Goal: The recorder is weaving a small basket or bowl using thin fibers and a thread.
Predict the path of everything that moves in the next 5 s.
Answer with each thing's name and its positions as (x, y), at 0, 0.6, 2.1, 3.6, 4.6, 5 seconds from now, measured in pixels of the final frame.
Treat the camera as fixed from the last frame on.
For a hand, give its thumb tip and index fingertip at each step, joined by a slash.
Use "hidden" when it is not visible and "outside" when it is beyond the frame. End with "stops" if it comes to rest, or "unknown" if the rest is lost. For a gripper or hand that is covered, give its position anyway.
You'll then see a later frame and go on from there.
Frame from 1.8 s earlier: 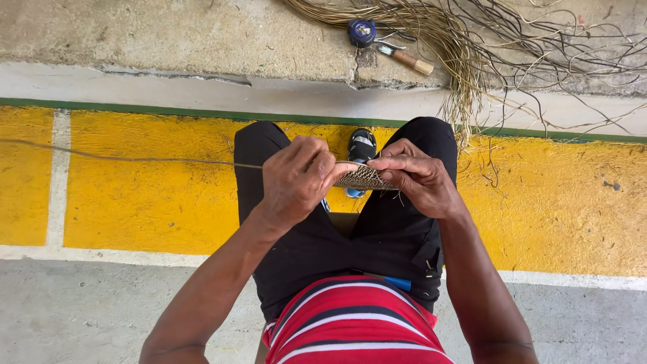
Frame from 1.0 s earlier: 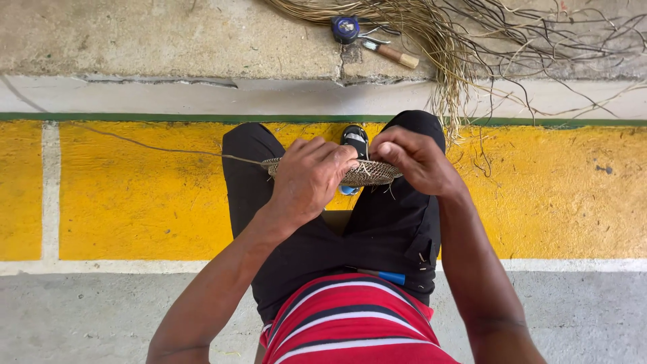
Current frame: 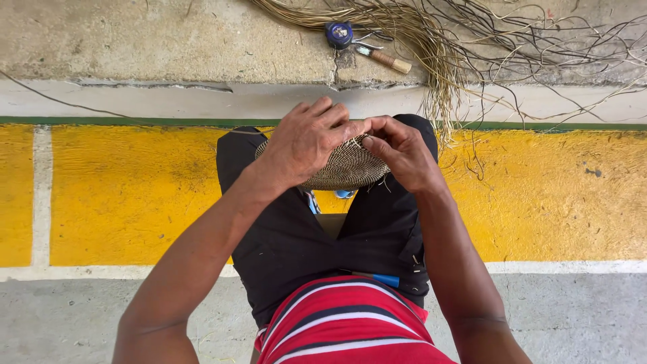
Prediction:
blue-handled knife: (378, 278) (378, 278) (378, 278) (383, 180) (373, 193) (374, 194)
left hand: (340, 134)/(362, 123) (352, 145)/(353, 120) (349, 134)/(346, 129) (357, 138)/(352, 133) (354, 144)/(354, 143) (353, 147)/(353, 143)
right hand: (364, 142)/(359, 131) (363, 140)/(359, 128) (354, 142)/(359, 129) (383, 183)/(378, 160) (377, 176)/(366, 157) (379, 176)/(367, 157)

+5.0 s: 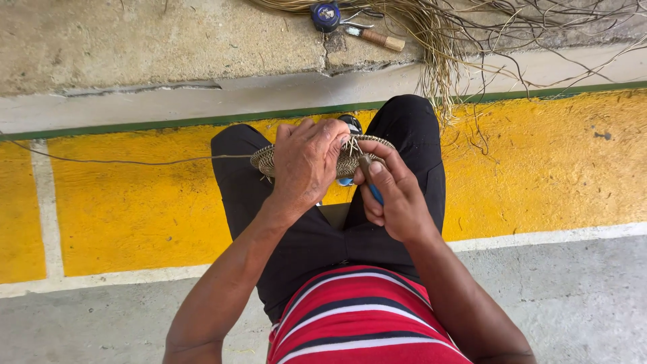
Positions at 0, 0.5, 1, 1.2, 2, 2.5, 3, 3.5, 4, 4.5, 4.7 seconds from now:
round woven basket base: (322, 157) (318, 156) (318, 158) (318, 153) (315, 144) (313, 146) (318, 143) (315, 149) stops
blue-handled knife: (371, 182) (399, 252) (410, 271) stops
long pale fiber strand: hidden hidden hidden hidden hidden hidden hidden (355, 19) (429, 51) (309, 64) (322, 74)
left hand: (345, 135)/(344, 131) (342, 117)/(341, 117) (344, 123)/(342, 123) (342, 121)/(341, 119) (341, 117)/(339, 116) (344, 117)/(340, 116) (349, 111)/(345, 109) (345, 112)/(337, 102) (337, 102)/(336, 103) (345, 106)/(340, 103) (340, 100)/(336, 109)
right hand: (375, 162)/(361, 143) (389, 252)/(395, 232) (439, 138)/(434, 135) (462, 32)/(456, 32) (423, 18)/(419, 19) outside outside (353, 91)/(352, 90) (511, 6)/(518, 16) (356, 108)/(355, 116) (413, 120)/(401, 124)

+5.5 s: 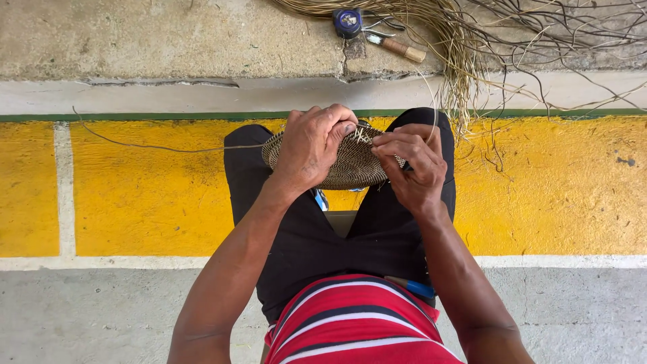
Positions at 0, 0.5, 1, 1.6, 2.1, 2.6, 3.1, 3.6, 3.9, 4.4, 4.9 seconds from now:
wooden-handled blade tool: (398, 48) (398, 48) (398, 48) (391, 52) (416, 57) (379, 113) (389, 110) (393, 113) (407, 113) (379, 127) (451, 110)
long pale fiber strand: (436, 111) (439, 124) (353, 33) (343, 96) (345, 92) (362, 117) (368, 121) (371, 123) (379, 120) (368, 122) (379, 103)
left hand: (355, 125)/(354, 123) (356, 126)/(354, 126) (357, 126)/(359, 97) (351, 112)/(355, 117) (348, 108)/(351, 114) (360, 120)/(363, 124) (361, 128)/(364, 134) (362, 131)/(364, 136) (359, 133)/(361, 137) (366, 127)/(361, 125) (362, 122)/(358, 124)
right hand: (373, 148)/(381, 148) (370, 143)/(377, 140) (394, 127)/(387, 133) (396, 55)/(395, 41) (413, 56)/(410, 62) (377, 120)/(375, 99) (386, 115)/(388, 97) (396, 114)/(396, 100) (418, 101)/(418, 92) (377, 128)/(375, 116) (438, 90)/(437, 74)

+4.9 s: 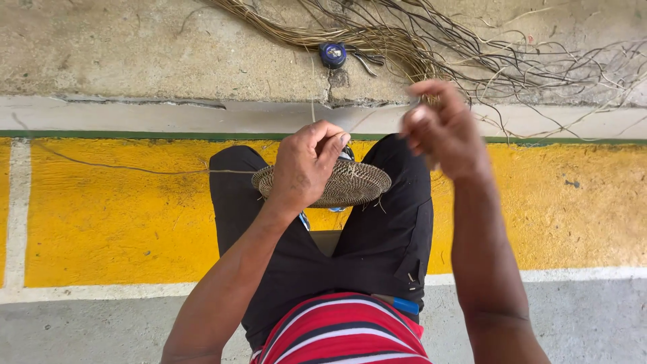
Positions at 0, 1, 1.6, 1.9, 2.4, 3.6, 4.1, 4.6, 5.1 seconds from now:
wooden-handled blade tool: (427, 126) (385, 152) (415, 65) (384, 79) (375, 83) stops
long pale fiber strand: (362, 120) (354, 135) (353, 122) (353, 125) (250, 116) (418, 160) (421, 163) (414, 159) (415, 151)
left hand: (346, 138)/(342, 140) (350, 144)/(342, 141) (340, 141)/(332, 144) (335, 140)/(329, 141) (349, 149)/(342, 140) (341, 154)/(334, 150) stops
right hand: (414, 109)/(412, 95) (371, 135)/(366, 128) (400, 67)/(397, 69) (362, 71)/(362, 73) (375, 148)/(372, 156) (350, 170)/(353, 166) stops

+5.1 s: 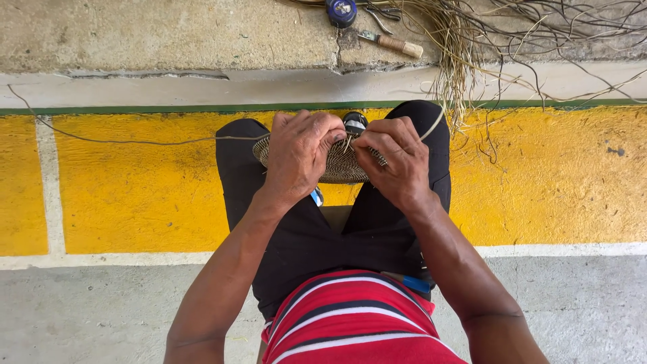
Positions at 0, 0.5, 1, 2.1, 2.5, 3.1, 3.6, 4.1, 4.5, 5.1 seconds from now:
round woven basket base: (323, 158) (325, 166) (328, 170) (328, 165) (323, 171) (317, 190) (317, 184) (327, 175) (327, 165) (325, 163)
long pale fiber strand: (433, 127) (437, 156) (440, 153) (345, 99) (382, 202) (364, 236) (382, 221) (385, 211) (400, 205) (385, 195)
left hand: (345, 135)/(341, 132) (349, 149)/(339, 145) (346, 158)/(339, 155) (348, 148)/(343, 146) (343, 153)/(333, 148) (297, 216)/(284, 206) (299, 184)/(287, 172) (318, 177)/(315, 157) (348, 144)/(345, 140) (357, 143)/(348, 140)
right hand: (356, 146)/(359, 141) (368, 156)/(372, 148) (358, 152)/(350, 150) (399, 31)/(393, 38) (362, 159)/(366, 154) (365, 218)/(356, 210) (381, 187)/(344, 182) (377, 176)/(353, 159) (373, 145)/(372, 143) (371, 55)/(364, 72)

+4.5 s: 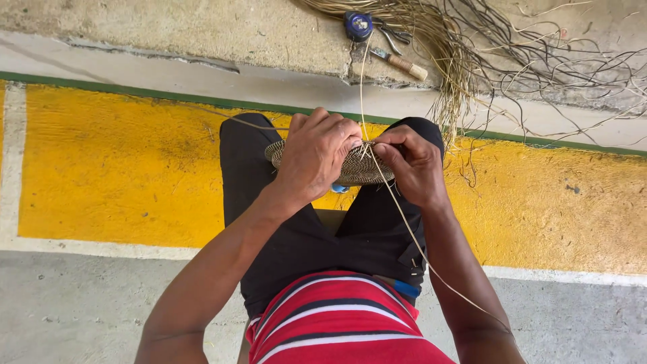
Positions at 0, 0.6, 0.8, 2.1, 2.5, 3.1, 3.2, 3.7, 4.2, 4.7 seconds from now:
round woven basket base: (334, 162) (334, 159) (334, 161) (341, 153) (341, 153) (336, 149) (332, 149) (331, 152) (342, 148) (340, 147)
long pale fiber strand: (399, 207) (385, 197) (379, 199) hidden (390, 87) (361, 181) (368, 96) (358, 154) (354, 115) (419, 88)
left hand: (359, 143)/(357, 138) (368, 142)/(359, 139) (366, 140)/(361, 137) (364, 146)/(365, 140) (366, 147)/(365, 141) (364, 145)/(361, 137) (363, 137)/(359, 132) (357, 134)/(353, 130) (362, 131)/(359, 129) (362, 127)/(359, 126)
right hand: (378, 147)/(378, 145) (388, 61)/(378, 76) outside/(398, 7) unknown

